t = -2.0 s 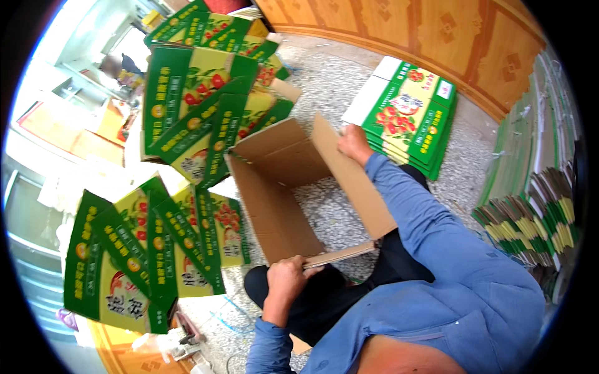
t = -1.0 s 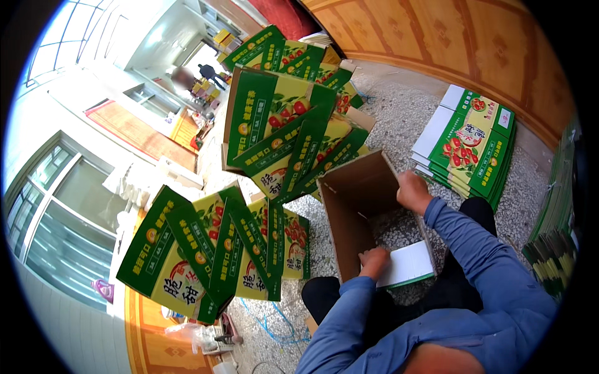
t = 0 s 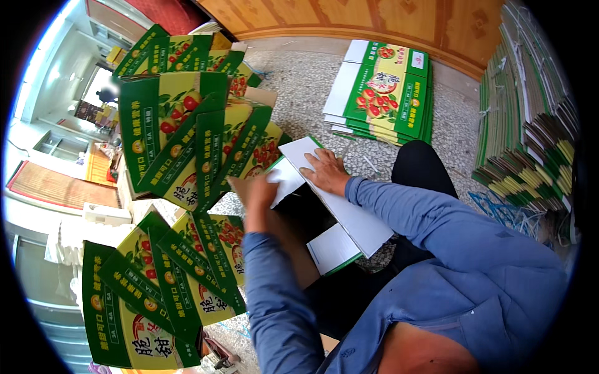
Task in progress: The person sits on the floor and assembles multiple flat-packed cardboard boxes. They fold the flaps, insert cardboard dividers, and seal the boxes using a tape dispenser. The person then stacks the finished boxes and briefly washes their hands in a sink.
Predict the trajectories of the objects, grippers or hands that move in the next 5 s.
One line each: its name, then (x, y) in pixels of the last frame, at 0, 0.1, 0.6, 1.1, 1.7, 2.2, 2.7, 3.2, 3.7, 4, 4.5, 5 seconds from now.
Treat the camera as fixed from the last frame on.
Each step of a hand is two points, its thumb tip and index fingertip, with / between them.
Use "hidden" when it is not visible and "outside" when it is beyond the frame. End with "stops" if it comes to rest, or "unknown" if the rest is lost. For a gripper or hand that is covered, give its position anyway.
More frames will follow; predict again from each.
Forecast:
green and yellow printed cardboard box: (309, 210) (309, 212) (325, 209) (332, 210) (326, 211) (316, 210) (331, 208) stops
blue and orange tape dispenser with yellow tape: hidden hidden hidden hidden hidden (427, 197) (389, 133) (290, 204) (298, 196) (295, 201) stops
left hand: (267, 186)/(260, 178) (226, 175)/(218, 170) (285, 168)/(266, 166) (295, 178)/(269, 173) (284, 177)/(261, 171) (273, 180)/(255, 173) (291, 176)/(265, 169) (287, 178)/(271, 171) (267, 208)/(284, 203) (274, 211)/(281, 203) (278, 211)/(282, 205) (278, 206)/(282, 200)
right hand: (298, 178)/(303, 161) (313, 174)/(316, 156) (314, 176)/(318, 156) (309, 169)/(310, 150) (309, 166)/(306, 149) (436, 194)/(443, 181) (396, 135)/(396, 124) (314, 194)/(286, 191) (314, 199)/(290, 187) (312, 196)/(287, 191) (311, 198)/(285, 193) (309, 202)/(286, 193)

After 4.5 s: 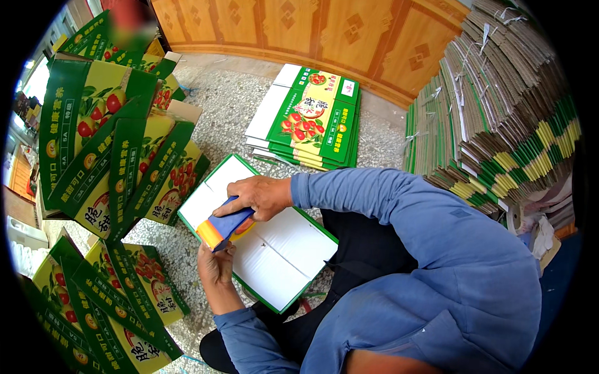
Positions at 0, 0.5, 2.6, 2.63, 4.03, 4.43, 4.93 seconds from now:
green and yellow printed cardboard box: (264, 237) (264, 237) (267, 240) (269, 241) (256, 228) (229, 233) (228, 231)
blue and orange tape dispenser with yellow tape: (226, 227) (226, 226) (238, 229) (244, 223) (329, 240) (246, 164) (206, 209)
left hand: (208, 237)/(212, 230) (208, 232)/(211, 225) (230, 199)/(202, 177) (231, 200)/(203, 178) (224, 201)/(196, 191) (186, 248)/(174, 267) (174, 262)/(173, 274)
right hand: (246, 222)/(218, 216) (244, 226)/(219, 216) (258, 218)/(232, 227) (262, 215)/(238, 222) (343, 246)/(332, 230) (257, 158)/(259, 150) (220, 217)/(202, 187)

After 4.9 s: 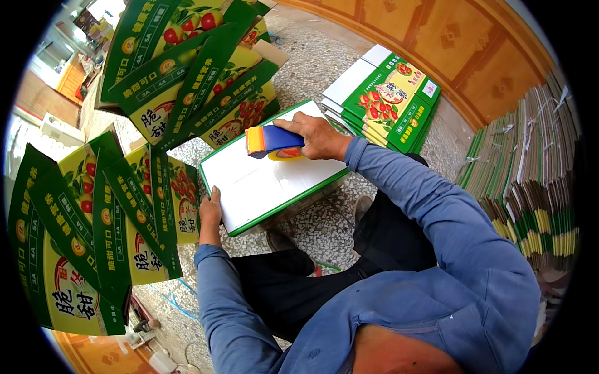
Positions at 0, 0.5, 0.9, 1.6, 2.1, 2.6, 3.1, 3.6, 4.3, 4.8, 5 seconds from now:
green and yellow printed cardboard box: (276, 176) (279, 174) (279, 174) (279, 174) (277, 174) (285, 157) (285, 158) (279, 160) (306, 213) (115, 26) hidden
blue and orange tape dispenser with yellow tape: (275, 142) (275, 146) (276, 145) (259, 162) (256, 160) (345, 113) hidden hidden hidden hidden hidden
left hand: (215, 187)/(207, 198) (229, 150)/(258, 156) (251, 149)/(260, 151) (197, 215)/(199, 220) (223, 200)/(225, 204) (209, 180)/(207, 192) (204, 186)/(208, 199) (208, 193)/(213, 202) (223, 222)/(239, 220) unknown
right hand: (285, 154)/(277, 121) (290, 151)/(271, 128) (290, 152)/(269, 127) (277, 152)/(250, 147) (275, 159)/(250, 152) (358, 119)/(337, 111) (340, 149)/(338, 145) (377, 183)/(381, 181) (343, 150)/(345, 158) outside unknown

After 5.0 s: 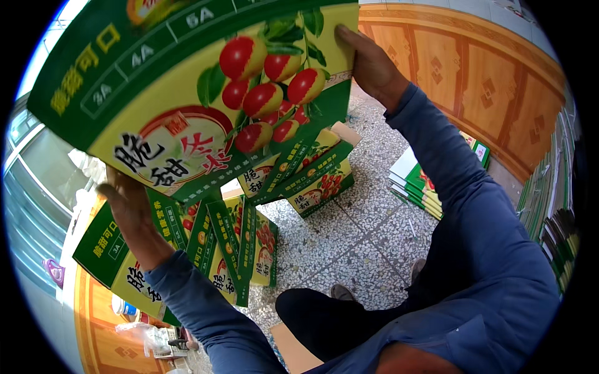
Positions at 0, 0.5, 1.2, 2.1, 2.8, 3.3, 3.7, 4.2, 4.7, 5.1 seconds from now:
green and yellow printed cardboard box: (206, 93) (314, 202) (352, 241) (348, 233) (349, 234) (350, 235) (353, 234) (341, 240) stops
brown cardboard insert sheet: (293, 349) (293, 349) (293, 349) (304, 348) (302, 350) (302, 350) (292, 350) (271, 371) (265, 310) (292, 278)
left hand: (97, 193)/(118, 149) (241, 265)/(243, 249) (272, 310)/(270, 312) (329, 362)/(320, 364) (310, 370)/(308, 371) (312, 365)/(311, 369) (300, 369)/(298, 372) outside (225, 361)/(223, 359) (211, 307)/(214, 307)
right hand: (358, 25)/(324, 30) (395, 183)/(388, 180) (403, 221)/(401, 219) (393, 215)/(390, 211) (393, 216)/(391, 213) (392, 216)/(390, 212) (392, 215)/(391, 212) (361, 225)/(359, 211) (308, 276)/(299, 269) (335, 240)/(336, 236)

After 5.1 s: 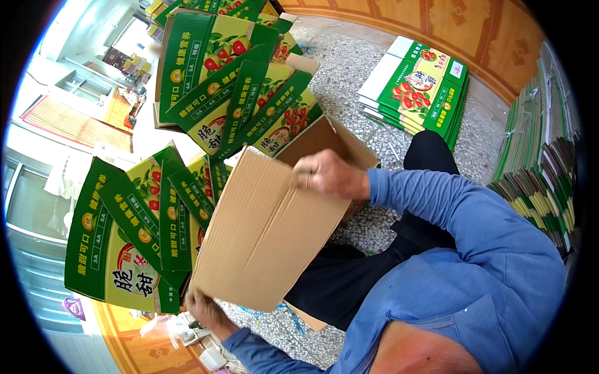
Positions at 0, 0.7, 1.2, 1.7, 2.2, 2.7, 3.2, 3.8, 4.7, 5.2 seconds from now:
green and yellow printed cardboard box: (328, 150) (328, 150) (305, 176) (294, 161) hidden hidden (135, 38) (134, 49) hidden hidden
brown cardboard insert sheet: (267, 232) (326, 168) (315, 179) (315, 179) (315, 179) (315, 179) (315, 179) (315, 179) hidden hidden
left hand: (195, 286)/(199, 285) (250, 208)/(251, 212) (275, 225)/(268, 235) (263, 224)/(260, 233) unknown
right hand: (295, 182)/(296, 176) (351, 126)/(358, 128) (376, 154)/(385, 152) (381, 133)/(386, 133) unknown

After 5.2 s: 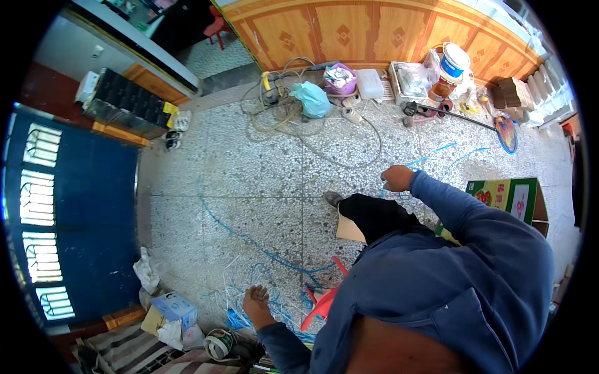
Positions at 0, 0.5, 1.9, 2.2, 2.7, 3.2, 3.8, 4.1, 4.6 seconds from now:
left hand: (248, 290)/(256, 287) (240, 241)/(246, 244) (153, 147)/(156, 150) (141, 129)/(144, 132) (149, 73)/(152, 75) (157, 30)/(160, 33) (136, 43)/(142, 41) (131, 48)/(136, 47) (130, 54)/(135, 53)
right hand: (385, 185)/(385, 177) (329, 136)/(332, 133) (222, 94)/(227, 93) (191, 76)/(195, 74) (193, 40)/(198, 39) (191, 20)/(194, 20) (160, 20)/(161, 22) (147, 22)/(149, 24) (129, 38)/(131, 40)

